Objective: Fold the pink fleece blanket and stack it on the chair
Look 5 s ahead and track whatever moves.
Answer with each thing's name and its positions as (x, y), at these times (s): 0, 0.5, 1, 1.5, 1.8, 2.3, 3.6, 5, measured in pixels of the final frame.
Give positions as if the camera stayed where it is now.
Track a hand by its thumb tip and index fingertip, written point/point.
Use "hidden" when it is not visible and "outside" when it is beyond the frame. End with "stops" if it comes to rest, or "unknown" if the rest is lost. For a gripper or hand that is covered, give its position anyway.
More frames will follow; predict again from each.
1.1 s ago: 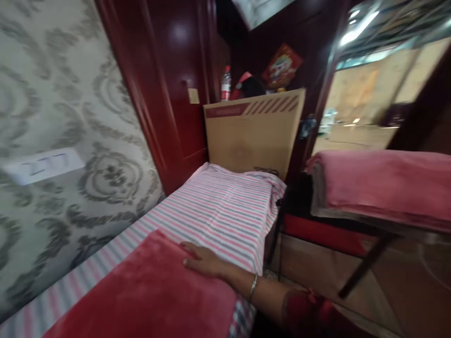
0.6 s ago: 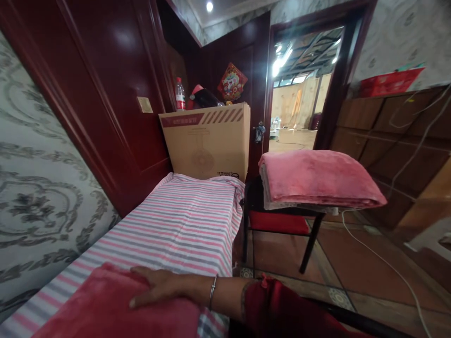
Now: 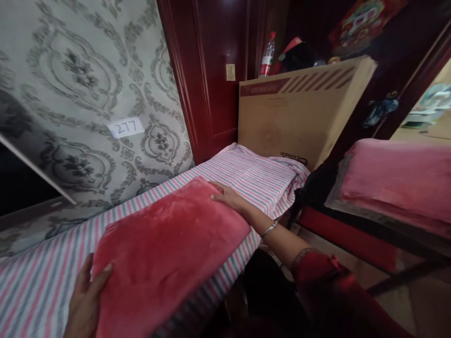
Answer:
folded pink fleece blanket: (166, 255) (196, 228) (188, 225) (194, 234) (196, 237) (212, 238) (256, 208) outside
left hand: (114, 254)/(95, 252) (139, 237)/(120, 228) (150, 253)/(151, 241) (167, 246)/(161, 238) (169, 252)/(159, 247) (187, 273)/(181, 259) unknown
right hand: (212, 196)/(208, 182) (228, 183)/(223, 170) (215, 172)/(211, 160) (235, 232)/(235, 253) (228, 236)/(219, 244) (242, 233)/(240, 227) (331, 188)/(321, 174) outside

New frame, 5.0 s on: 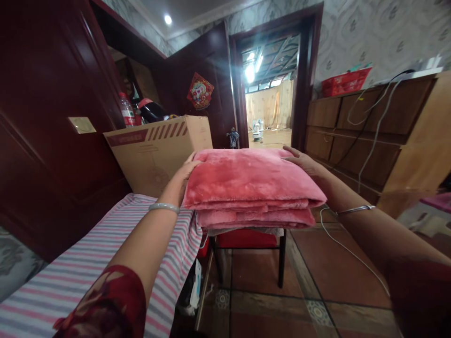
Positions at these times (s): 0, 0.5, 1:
left hand: (205, 163)/(202, 151) (206, 165)/(207, 159) (203, 169)/(204, 166)

